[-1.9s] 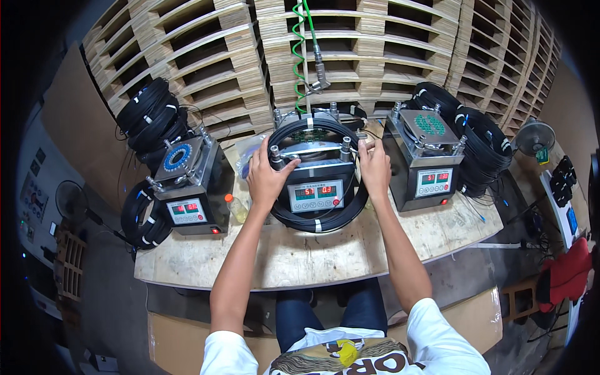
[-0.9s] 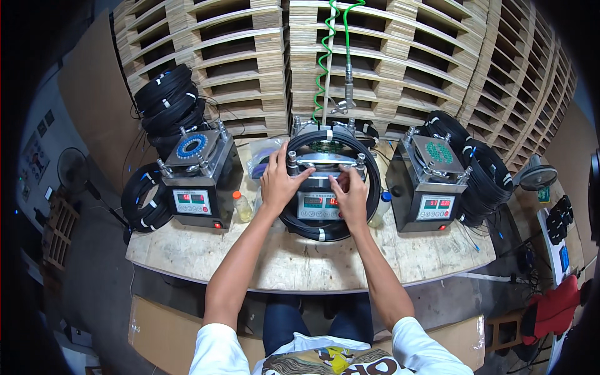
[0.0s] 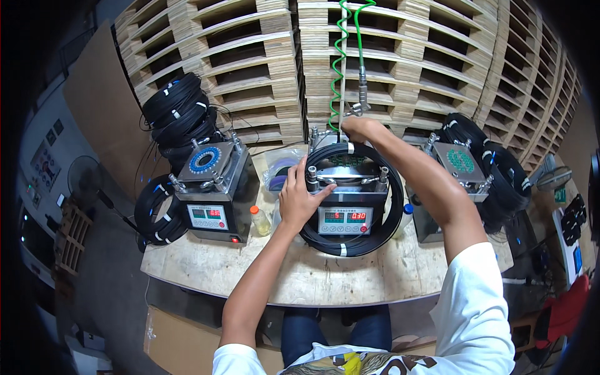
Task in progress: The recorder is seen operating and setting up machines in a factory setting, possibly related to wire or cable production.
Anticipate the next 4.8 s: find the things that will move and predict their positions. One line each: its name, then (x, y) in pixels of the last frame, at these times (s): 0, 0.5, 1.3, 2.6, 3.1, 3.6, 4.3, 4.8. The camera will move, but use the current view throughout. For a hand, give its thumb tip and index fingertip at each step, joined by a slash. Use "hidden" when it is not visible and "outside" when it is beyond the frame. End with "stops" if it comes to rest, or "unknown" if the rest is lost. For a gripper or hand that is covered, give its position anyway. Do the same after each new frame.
black cable coil with blue connectors: (349, 200) (347, 199) (354, 199) (347, 196) (343, 253) (341, 314) (340, 310) (342, 299)
left hand: (335, 187)/(307, 156) (335, 129)/(334, 120) (343, 130)/(337, 126) (331, 152)/(320, 127) (315, 199)/(304, 157) (320, 280)/(308, 250) (321, 281)/(322, 262) (322, 267)/(317, 252)
right hand: (355, 138)/(353, 138) (366, 133)/(369, 133) (378, 133)/(376, 129) (375, 156)/(373, 137) (375, 197)/(373, 178) (362, 279)/(360, 272) (360, 274)/(359, 266) (362, 267)/(368, 255)

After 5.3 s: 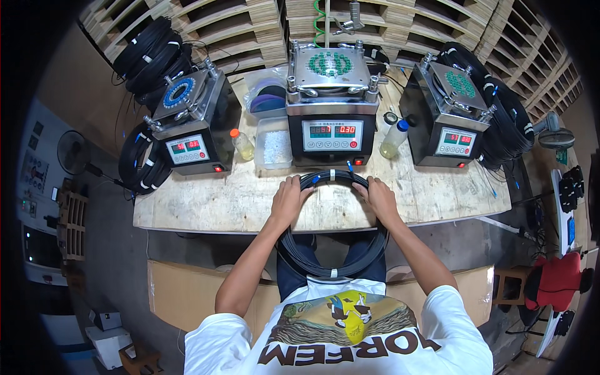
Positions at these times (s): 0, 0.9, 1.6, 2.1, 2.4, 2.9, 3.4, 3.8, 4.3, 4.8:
square metal fixture plate with green sockets: (330, 65) (330, 65) (330, 59) (304, 39) (297, 42) (289, 39) (286, 39) (295, 36) (293, 37) (288, 37)
metal spray gun on green hose: (353, 22) (353, 22) (353, 22) (353, 22) (353, 22) (345, 19) (347, 10) (350, 54) (367, 53) (330, 56)
left hand: (312, 190)/(298, 182) (284, 165)/(281, 157) (298, 65)/(298, 60) (285, 66)/(285, 64) (286, 68)/(283, 69) (283, 70)/(277, 83) (279, 68)/(278, 67) (279, 58)/(274, 58) (281, 63)/(273, 58) (272, 64)/(272, 57)
right hand: (355, 186)/(370, 185) (379, 172)/(380, 171) (351, 49)/(359, 57) (325, 13)/(332, 22) (305, 14)/(312, 23) (346, 14)/(361, 8) (340, 9)/(338, 8) (334, 54)/(332, 48) (356, 51)/(359, 44) (323, 56)/(327, 48)

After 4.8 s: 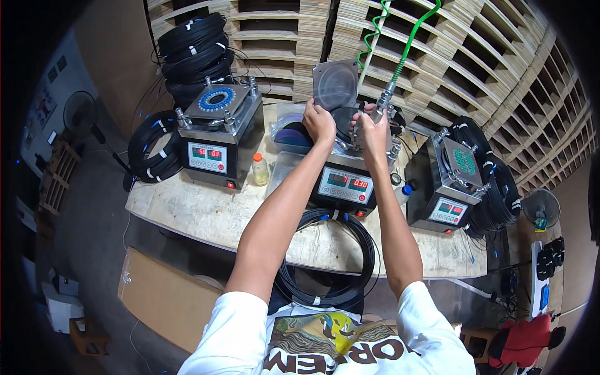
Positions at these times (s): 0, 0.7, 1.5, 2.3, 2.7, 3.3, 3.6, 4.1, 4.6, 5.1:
metal spray gun on green hose: (371, 118) (359, 86) (387, 108) (424, 133) (420, 116) (456, 136) (461, 143) (407, 119) (413, 119) (432, 111)
round black polishing pad: (345, 123) (345, 123) (345, 123) (345, 123) (345, 123) (368, 125) (363, 113) (338, 95) (338, 90) (359, 114)
left hand: (315, 106)/(316, 98) (329, 115)/(313, 93) (324, 114)/(314, 97) (324, 111)/(315, 99) (321, 103)/(310, 91) (365, 140)/(383, 134) (357, 129)/(373, 122) (348, 114)/(350, 98) (340, 98)/(339, 87) (351, 116)/(361, 109)
right hand: (364, 115)/(368, 108) (362, 81)/(367, 76) (379, 103)/(384, 96) (407, 120)/(413, 116) (393, 105)/(400, 95) (427, 128)/(431, 116) (423, 131)/(425, 119) (379, 113)/(387, 106) (392, 113)/(394, 105) (415, 104)/(417, 96)

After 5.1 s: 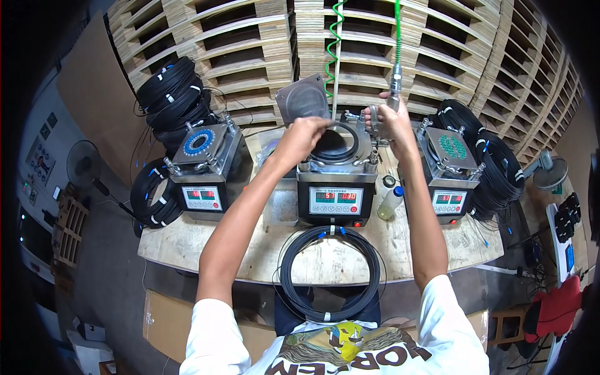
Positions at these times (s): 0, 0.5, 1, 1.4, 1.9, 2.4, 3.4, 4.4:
metal spray gun on green hose: (387, 109) (395, 87) (361, 76) (355, 88) stops
round black polishing pad: (328, 128) (335, 139) stops
clear bottle with blue cap: (390, 203) (390, 203) (390, 203) (390, 203) (392, 203) (373, 130) (356, 118) (371, 121)
left hand: (320, 132)/(329, 122) (326, 154)/(330, 144) (326, 139)/(320, 142) (305, 125)/(304, 123) (291, 120)/(285, 118) (290, 128)/(277, 121) stops
right hand: (379, 103)/(380, 95) (384, 80)/(380, 82) (351, 75)/(356, 78) (384, 111)/(388, 98) (383, 208)/(395, 191) (376, 144)/(378, 120) (362, 128)/(357, 110) (372, 132)/(375, 120)

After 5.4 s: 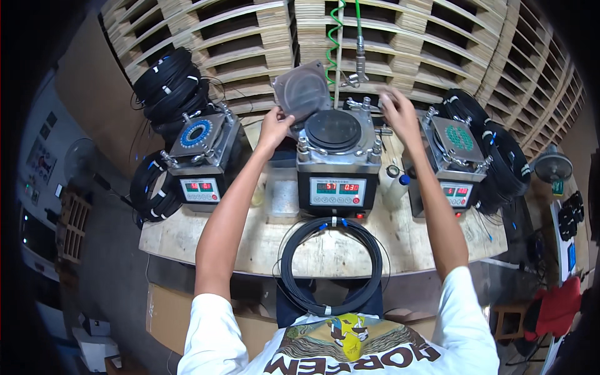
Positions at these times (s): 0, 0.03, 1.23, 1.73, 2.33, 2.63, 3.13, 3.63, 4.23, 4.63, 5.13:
black cable coil with blue connectors: (331, 266) (331, 266) (331, 266) (331, 266) (331, 266) (331, 266) (333, 266) (334, 264) (333, 266) (266, 250) (169, 173)
square metal fixture plate with green sockets: (302, 91) (303, 92) (338, 110) (340, 120) (333, 125) (340, 125) stops
left hand: (290, 117)/(285, 112) (290, 120)/(286, 116) (306, 110)/(304, 101) (310, 116)/(308, 106) (308, 126)/(301, 112) (286, 154)/(281, 147) (297, 245)/(287, 230) (300, 251)/(290, 228) (293, 252)/(286, 236) (228, 242)/(220, 229) (158, 170)/(155, 163)
right hand: (384, 107)/(382, 101) (366, 89)/(362, 86) (365, 102)/(367, 93) (365, 119)/(367, 111) (361, 125)/(364, 119) (387, 150)/(386, 148) (361, 243)/(371, 231) (367, 237)/(371, 228) (364, 241)/(362, 231) (299, 224)/(295, 198) (205, 150)/(212, 134)

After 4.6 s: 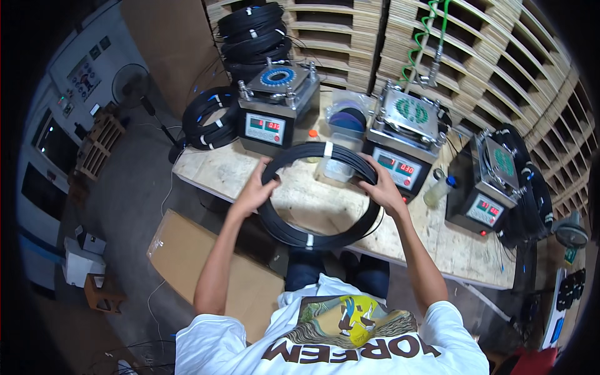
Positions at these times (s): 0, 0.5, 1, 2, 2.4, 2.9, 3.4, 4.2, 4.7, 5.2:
black cable coil with blue connectors: (320, 195) (245, 93) (249, 88) (250, 105) (249, 99) (251, 95) (251, 96) (253, 100) stops
left hand: (276, 182)/(272, 167) (227, 96)/(224, 91) (246, 91)/(248, 91) (211, 75)/(217, 69) (263, 61)/(274, 58) (279, 65)/(278, 63) (277, 66)/(276, 65) (281, 68)/(281, 66) stops
right hand: (353, 183)/(356, 160) (287, 89)/(294, 80) (300, 86)/(308, 87) (359, 81)/(360, 81) (313, 58)/(311, 52) (299, 70)/(299, 67) (297, 70)/(297, 68) (296, 77)/(301, 75) stops

